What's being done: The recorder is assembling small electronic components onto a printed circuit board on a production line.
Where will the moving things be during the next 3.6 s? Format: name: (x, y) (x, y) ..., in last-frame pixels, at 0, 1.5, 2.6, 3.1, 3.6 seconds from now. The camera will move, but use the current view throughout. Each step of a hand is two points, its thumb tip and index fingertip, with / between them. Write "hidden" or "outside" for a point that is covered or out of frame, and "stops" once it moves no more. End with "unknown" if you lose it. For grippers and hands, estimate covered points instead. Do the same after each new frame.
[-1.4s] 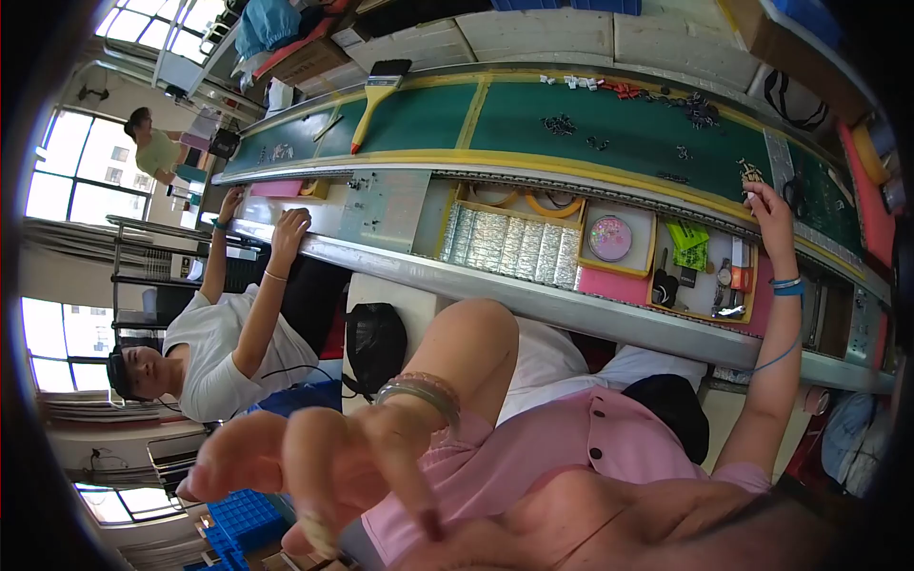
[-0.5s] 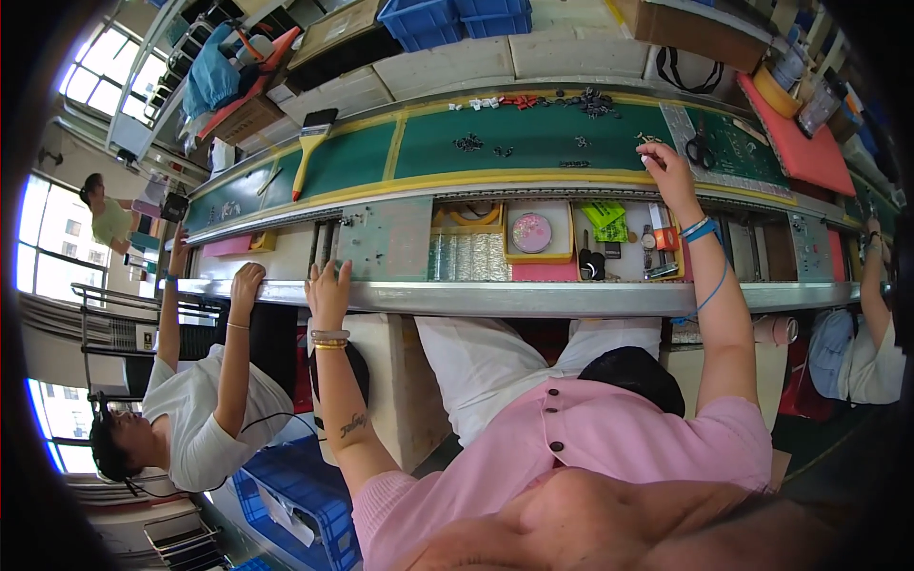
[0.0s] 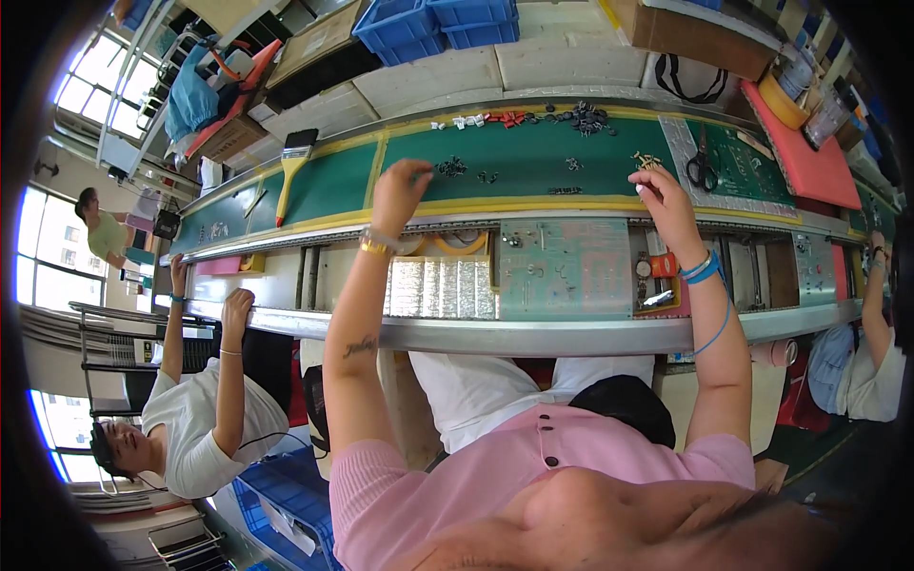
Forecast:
left hand: (431, 178)/(429, 170) (501, 223)/(503, 211) (510, 228)/(510, 215) stops
right hand: (643, 190)/(636, 181) (614, 233)/(612, 226) (624, 276)/(622, 268) (618, 283)/(615, 278) (615, 291)/(617, 281)

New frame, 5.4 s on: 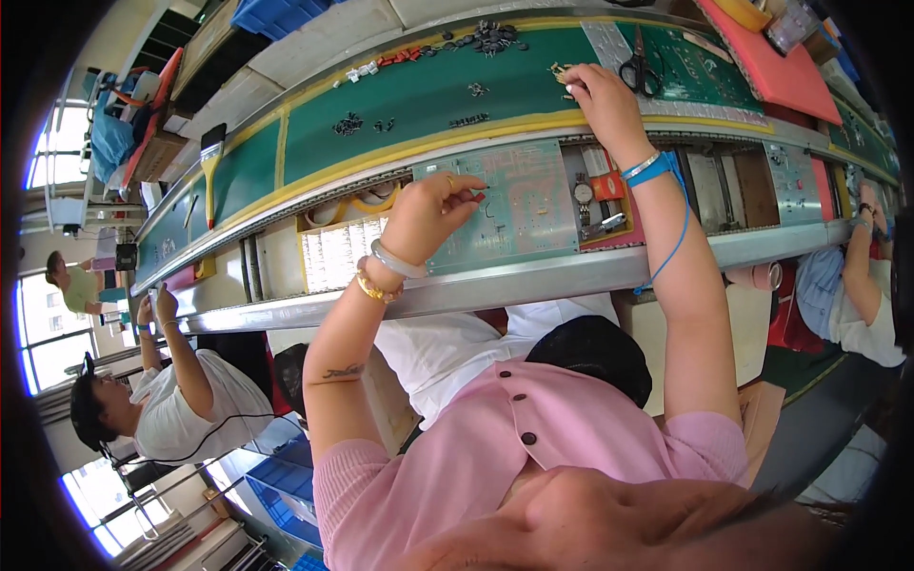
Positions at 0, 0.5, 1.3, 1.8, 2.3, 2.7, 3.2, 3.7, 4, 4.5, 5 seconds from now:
green printed circuit board: (497, 207) (497, 207) (497, 207) (497, 207) (497, 207) (497, 207) (497, 207) (477, 210) (462, 215) stops
small yellow axial component: hidden (560, 73) (538, 199) (535, 205) (537, 207) (537, 208) (546, 210) (504, 218) stops
small red axial component: (483, 191) (481, 212) (451, 217) stops
small black diode: hidden hidden hidden hidden hidden hidden hidden hidden hidden (447, 131) (419, 147)
left hand: (473, 207)/(479, 189) (481, 223)/(481, 207) (474, 201)/(472, 180) (479, 204)/(478, 185) (493, 218)/(498, 198) (524, 240)/(533, 217) (508, 222)/(515, 196) (496, 234)/(496, 191) (404, 169)/(400, 155) (449, 140)/(447, 125) (413, 155)/(415, 144)
right hand: (573, 86)/(571, 79) (565, 87)/(563, 82) (549, 203)/(546, 195) (548, 211)/(545, 206) (551, 211)/(547, 206) (547, 212)/(541, 204) (548, 200)/(552, 181) (547, 159)/(554, 154) (542, 171)/(545, 163) stops

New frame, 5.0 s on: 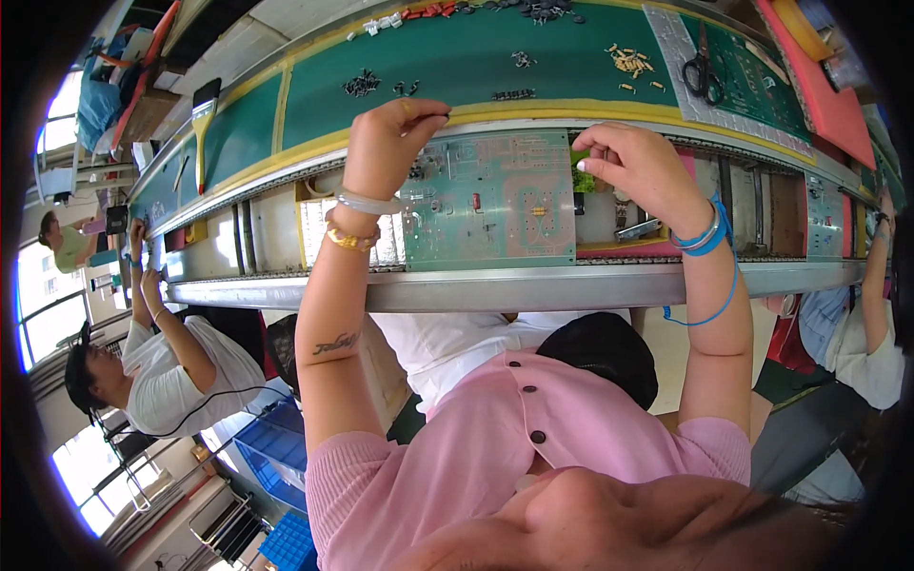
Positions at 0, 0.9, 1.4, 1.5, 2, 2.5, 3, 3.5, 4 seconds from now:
tiny black transistor: hidden hidden hidden hidden hidden (519, 62) (457, 200) (484, 235) (482, 231)
small black diode: (448, 113) (450, 143) (443, 144) hidden hidden hidden hidden hidden hidden
left hand: (441, 121)/(443, 109) (439, 144)/(444, 136) (426, 150)/(443, 141) (439, 109)/(448, 101) (504, 68)/(505, 56) (514, 63)/(511, 55) (446, 208)/(453, 197) (479, 248)/(477, 238) (473, 246)/(474, 238)
right hand: (589, 167)/(583, 150) (591, 166)/(587, 150) (593, 155)/(587, 147) (590, 154)/(582, 147) (584, 159)/(581, 146) (585, 146)/(581, 136) (574, 23)/(585, 17) (576, 45)/(581, 35) (568, 139)/(571, 128)

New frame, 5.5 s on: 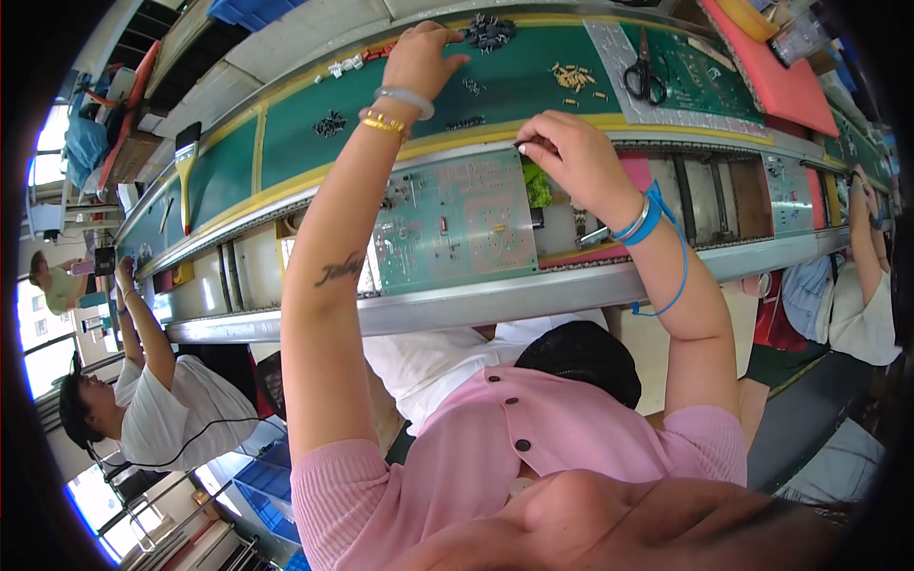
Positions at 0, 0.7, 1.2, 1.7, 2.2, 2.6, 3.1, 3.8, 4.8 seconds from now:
black disc component: (518, 144) (489, 146) (491, 148) (489, 151) stops
black disc component: hidden hidden (475, 37) (463, 170) (466, 161) (472, 155) (477, 164) (483, 154) (482, 157)
black disc component: hidden hidden hidden (492, 58) (496, 60) (508, 70) (512, 189) (498, 153) (500, 156)
left hand: (467, 56)/(458, 40) (473, 48)/(467, 43) (476, 48)/(470, 40) (461, 176)/(465, 165) (461, 169)/(464, 157) (470, 159)/(468, 148) (472, 171)/(468, 163) (481, 162)/(483, 142) (367, 131)/(360, 127)
right hand: (527, 151)/(532, 142) (504, 154)/(505, 147) (506, 153)/(508, 149) (503, 152)/(507, 152) (510, 68)/(510, 65) (515, 76)/(514, 64) (520, 195)/(518, 184) (511, 157)/(512, 151) (515, 166)/(519, 149)

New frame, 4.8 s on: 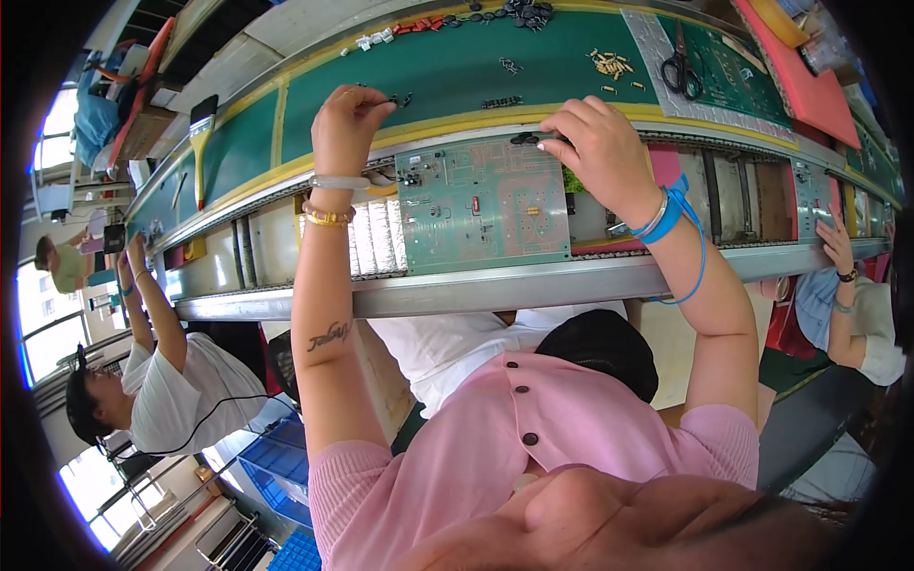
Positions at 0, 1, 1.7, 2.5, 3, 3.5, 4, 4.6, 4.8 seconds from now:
small black diode: (394, 101) (477, 272) (456, 287) (433, 247) stops
small black diode: hidden hidden hidden hidden hidden (384, 106) (436, 163) (488, 298) (479, 292)
left hand: (396, 108)/(388, 103) (470, 266)/(498, 269) (455, 293)/(457, 285) (430, 252)/(428, 243) (433, 251)/(430, 244) (384, 110)/(381, 102) (434, 168)/(430, 166) (485, 305)/(490, 299) (476, 300)/(480, 294)
right hand: (549, 151)/(554, 134) (490, 279)/(487, 264) (484, 312)/(473, 283) (521, 283)/(515, 256) (521, 281)/(517, 259) (524, 279)/(518, 264) (530, 278)/(525, 267) (501, 310)/(500, 296) (498, 313)/(493, 293)

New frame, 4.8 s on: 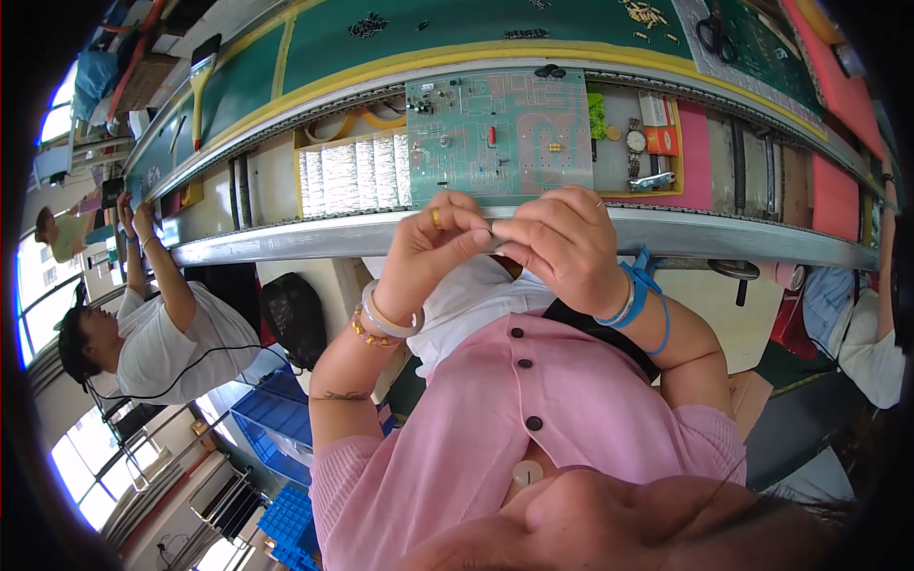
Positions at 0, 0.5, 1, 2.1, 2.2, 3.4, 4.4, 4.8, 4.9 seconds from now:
small black diode: (491, 230) (439, 168) (445, 176) (443, 177) (443, 177) (443, 177) (443, 177) hidden hidden
small black diode: hidden hidden hidden (435, 44) (443, 48) (507, 267) (432, 162) (440, 168) (443, 169)
left hand: (485, 241)/(490, 235) (433, 179)/(431, 167) (439, 182)/(438, 171) (436, 50)/(430, 48) (445, 58)/(439, 57) (485, 283)/(504, 270) (428, 168)/(426, 158) (436, 171)/(437, 161) (435, 173)/(438, 162)
right hand: (510, 258)/(507, 233) (537, 230)/(534, 199) (537, 228)/(535, 203) (544, 227)/(540, 212) (546, 227)/(542, 212) (513, 282)/(519, 263) (539, 222)/(541, 191) stops

